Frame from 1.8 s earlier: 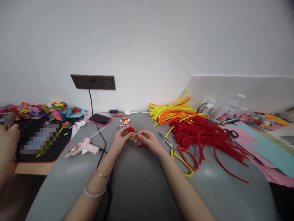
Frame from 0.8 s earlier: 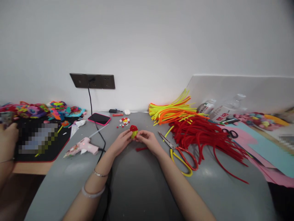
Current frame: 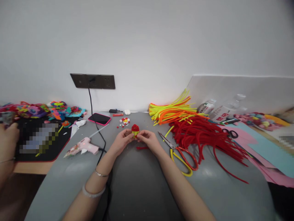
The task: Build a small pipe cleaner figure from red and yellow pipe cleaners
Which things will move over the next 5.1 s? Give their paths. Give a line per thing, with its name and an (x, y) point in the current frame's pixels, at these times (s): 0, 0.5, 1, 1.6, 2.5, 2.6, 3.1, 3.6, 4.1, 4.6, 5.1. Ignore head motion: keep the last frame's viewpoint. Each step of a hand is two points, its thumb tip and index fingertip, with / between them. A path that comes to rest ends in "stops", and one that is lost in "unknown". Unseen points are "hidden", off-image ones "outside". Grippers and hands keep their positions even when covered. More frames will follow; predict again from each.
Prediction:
red and yellow pipe cleaner figure: (135, 131) (136, 131) (135, 132) (134, 131) (134, 130) (133, 130) (131, 130) (132, 126) (134, 129) (136, 132) (135, 138)
left hand: (135, 134)/(134, 132) (136, 135)/(135, 132) (136, 135)/(137, 131) (137, 136)/(137, 132) (137, 136)/(136, 131) (135, 133)/(136, 131) (133, 134)/(129, 133) (131, 132)/(129, 130) (135, 124)/(135, 119) (136, 135)/(135, 132) (136, 144)/(135, 141)
right hand: (137, 136)/(139, 137) (137, 134)/(139, 135) (138, 133)/(139, 135) (136, 134)/(138, 135) (136, 135)/(138, 136) (138, 134)/(138, 135) (143, 134)/(144, 135) (147, 129)/(146, 131) (147, 129)/(146, 130) (139, 136)/(140, 131) (140, 141)/(140, 126)

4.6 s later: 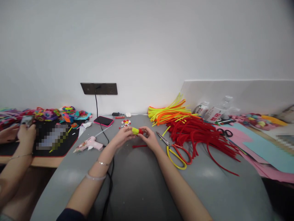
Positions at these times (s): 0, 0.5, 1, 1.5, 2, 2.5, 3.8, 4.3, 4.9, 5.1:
red and yellow pipe cleaner figure: (136, 131) (135, 136) (136, 137) (104, 146) (82, 178) (120, 131) (127, 130) stops
pink hot glue gun: (90, 144) (90, 144) (90, 144) (90, 144) (92, 135) (143, 133) (149, 137) (146, 138) stops
left hand: (136, 133)/(135, 131) (136, 140)/(135, 139) (137, 142)/(139, 141) (107, 152)/(106, 146) (82, 183)/(83, 173) (121, 135)/(121, 134) (127, 132)/(128, 131) stops
right hand: (138, 134)/(139, 129) (139, 138)/(139, 126) (139, 134)/(137, 129) (112, 137)/(112, 136) (93, 147)/(97, 139) (142, 136)/(136, 138) (147, 140)/(140, 142) (144, 142)/(140, 147) stops

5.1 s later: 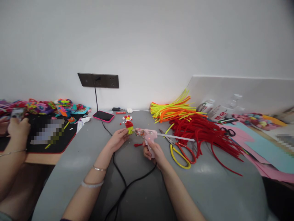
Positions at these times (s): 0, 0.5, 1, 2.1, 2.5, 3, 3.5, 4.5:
red and yellow pipe cleaner figure: (130, 127) (129, 127) (123, 125) (37, 159) (108, 136) (137, 124) stops
pink hot glue gun: (149, 136) (149, 136) (155, 134) (97, 138) stops
small red pom-pom: (144, 131) (144, 131) (144, 131) (144, 131) (144, 131) (145, 131) (141, 132) (149, 126)
left hand: (129, 130)/(131, 129) (129, 130)/(131, 129) (122, 127)/(123, 127) (43, 163)/(36, 163) (107, 138)/(109, 137) (137, 126)/(136, 126) (136, 127)/(135, 128) (135, 127)/(135, 128)
right hand: (149, 140)/(143, 146) (149, 140)/(144, 146) (155, 138)/(149, 142) (99, 138)/(102, 142) (144, 129)/(143, 129) (145, 131)/(143, 130) (142, 131)/(140, 132) (149, 127)/(147, 126)

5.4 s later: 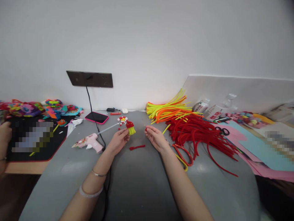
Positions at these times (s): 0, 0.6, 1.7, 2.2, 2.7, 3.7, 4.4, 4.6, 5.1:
small red pom-pom: (146, 129) (137, 134) (137, 133) (137, 132) (137, 133) (137, 133) (137, 133) (136, 132) (134, 131)
right hand: (147, 129)/(147, 127) (137, 134)/(139, 135) (138, 132)/(139, 133) (137, 133)/(139, 133) (137, 133)/(138, 134) (139, 132)/(141, 133) (139, 133)/(141, 133) (138, 134)/(139, 134) (152, 126)/(149, 132)

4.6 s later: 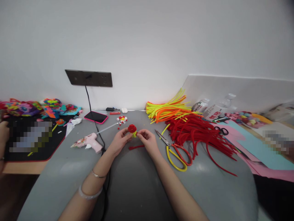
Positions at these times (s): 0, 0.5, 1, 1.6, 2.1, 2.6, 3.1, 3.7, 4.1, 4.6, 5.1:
red and yellow pipe cleaner figure: (133, 130) (131, 129) (130, 129) (132, 131) (132, 131) (133, 134) (133, 134) (130, 136) stops
small red pom-pom: (136, 132) (133, 131) (130, 132) (133, 134) (134, 133) (135, 137) (134, 136) (132, 138) stops
left hand: (133, 133)/(134, 129) (131, 131)/(131, 128) (130, 130)/(132, 129) (132, 132)/(134, 129) (132, 133)/(131, 127) (130, 131)/(131, 128) (129, 132)/(129, 127) (119, 150)/(121, 139) unknown
right hand: (137, 134)/(138, 134) (151, 126)/(149, 132) (168, 122)/(168, 128) (153, 125)/(153, 129) (139, 135)/(137, 132) (137, 138)/(135, 133) (143, 133)/(141, 130) (147, 127)/(153, 136) (149, 127)/(150, 135) (145, 128)/(147, 133) (143, 122)/(143, 126)

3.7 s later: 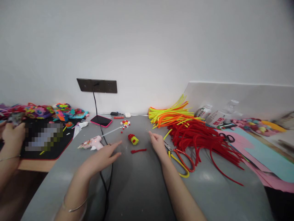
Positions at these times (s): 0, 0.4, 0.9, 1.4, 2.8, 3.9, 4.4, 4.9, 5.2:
red and yellow pipe cleaner figure: (133, 139) (133, 139) (133, 139) (133, 139) (133, 139) (133, 139) (136, 132) stops
small red pom-pom: (136, 141) (136, 141) (136, 141) (136, 141) (136, 141) (136, 141) (136, 135) stops
right hand: (149, 132)/(155, 140) (151, 131)/(152, 139) (148, 132)/(149, 137) (146, 127)/(146, 130) (140, 135)/(141, 133) (136, 134)/(137, 134) (138, 131)/(138, 131) stops

